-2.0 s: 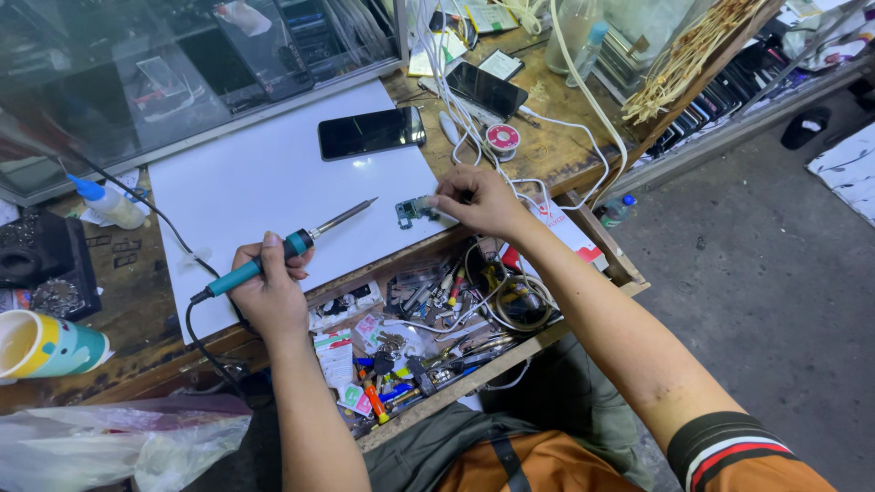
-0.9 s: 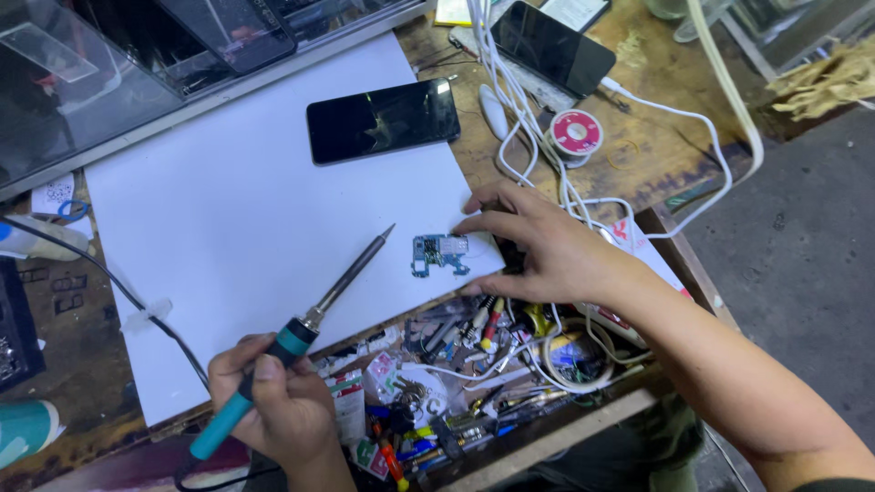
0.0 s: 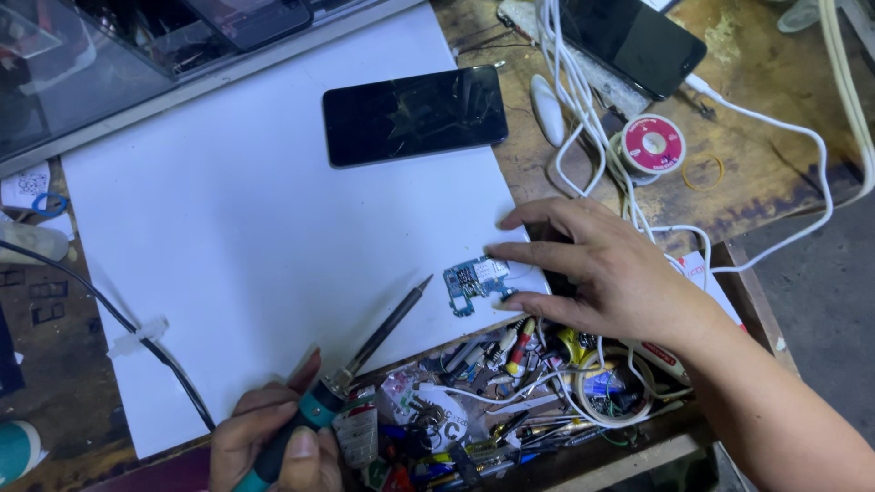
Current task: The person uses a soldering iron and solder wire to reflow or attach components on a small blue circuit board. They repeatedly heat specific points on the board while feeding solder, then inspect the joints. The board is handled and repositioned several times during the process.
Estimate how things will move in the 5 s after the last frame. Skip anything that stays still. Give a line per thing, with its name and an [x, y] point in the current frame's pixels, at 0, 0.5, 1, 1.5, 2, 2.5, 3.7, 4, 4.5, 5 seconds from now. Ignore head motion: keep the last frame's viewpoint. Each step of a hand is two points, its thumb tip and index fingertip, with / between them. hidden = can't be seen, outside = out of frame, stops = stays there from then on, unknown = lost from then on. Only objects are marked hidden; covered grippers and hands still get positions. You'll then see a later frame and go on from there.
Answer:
teal-handled soldering iron: [323, 402] [335, 420] [337, 413] [329, 404] [355, 402] stops
left hand: [296, 419]/[284, 413] [303, 425]/[293, 412] [318, 423]/[291, 411] [313, 412]/[291, 397] [343, 420]/[317, 404] [345, 418]/[321, 406] [341, 417]/[318, 405] [342, 420]/[317, 408] [338, 417]/[315, 407] [335, 417]/[312, 407]
right hand: [519, 308]/[492, 252] [529, 315]/[502, 246] [514, 323]/[509, 248] [477, 328]/[487, 239] [490, 330]/[485, 250] stops

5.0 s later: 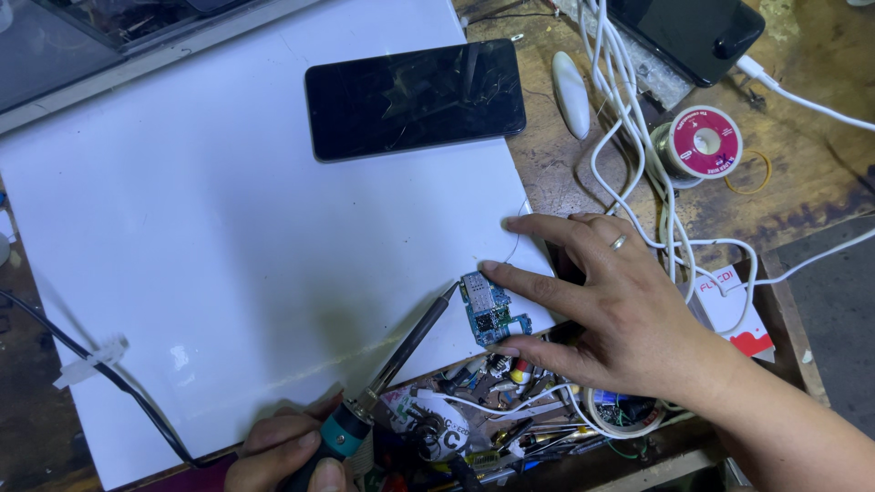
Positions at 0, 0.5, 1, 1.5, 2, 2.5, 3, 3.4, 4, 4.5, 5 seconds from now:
teal-handled soldering iron: [344, 429] [349, 428] [345, 427] [345, 428] [347, 428] [345, 424] [354, 426] [359, 425] [355, 422] [354, 439] [361, 437]
small blue circuit board: [488, 307] [489, 307] [489, 308] [488, 308] [489, 308] [496, 308] [507, 312] stops
left hand: [325, 443]/[299, 432] [332, 442]/[307, 430] [322, 442]/[301, 433] [326, 442]/[300, 432] [328, 444]/[300, 432] [327, 442]/[300, 430] [342, 443]/[306, 426] [344, 443]/[313, 423] [340, 435]/[308, 422] [312, 457]/[305, 433] [320, 456]/[320, 433]
right hand: [508, 355]/[490, 273] [508, 352]/[487, 274] [510, 352]/[489, 273] [508, 352]/[488, 271] [509, 351]/[488, 273] [517, 351]/[491, 276] [533, 349]/[513, 284] stops

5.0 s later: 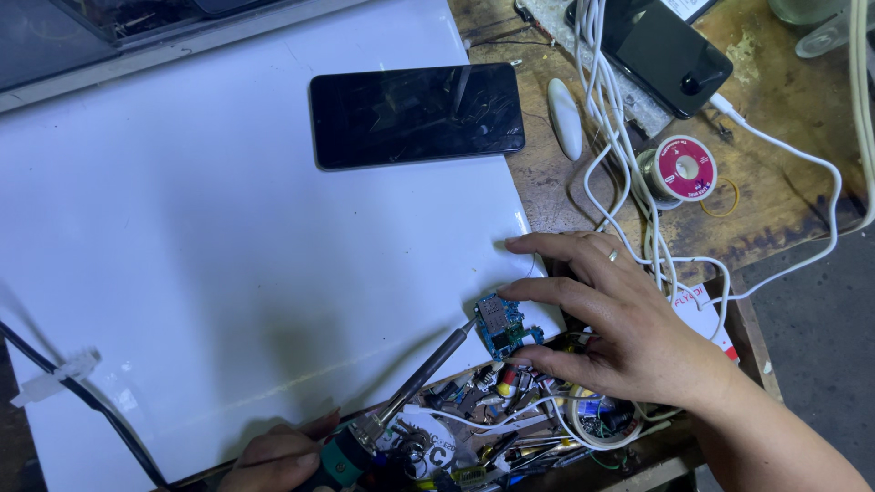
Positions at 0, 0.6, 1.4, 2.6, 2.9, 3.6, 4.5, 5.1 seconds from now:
left hand: [301, 477]/[301, 452] [303, 476]/[302, 451] [328, 467]/[303, 450] stops

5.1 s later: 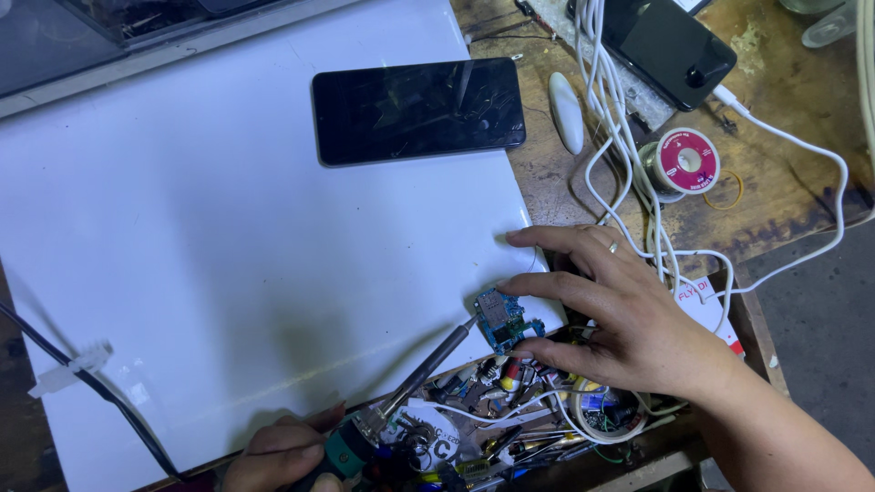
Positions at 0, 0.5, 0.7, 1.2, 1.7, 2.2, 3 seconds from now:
teal-handled soldering iron: [349, 446] [348, 445] [349, 446] [346, 447] [343, 456] [333, 439] [319, 405]
left hand: [331, 461]/[307, 442] [331, 460]/[306, 439] [332, 458]/[306, 438] [330, 459]/[304, 441] [313, 474]/[298, 448] [307, 457]/[292, 444] [294, 432]/[284, 418]
right hand: [527, 358]/[511, 289] [526, 359]/[510, 290] [526, 358]/[510, 289] [527, 360]/[511, 291] [526, 358]/[510, 289] [527, 355]/[508, 284] [522, 351]/[503, 268]

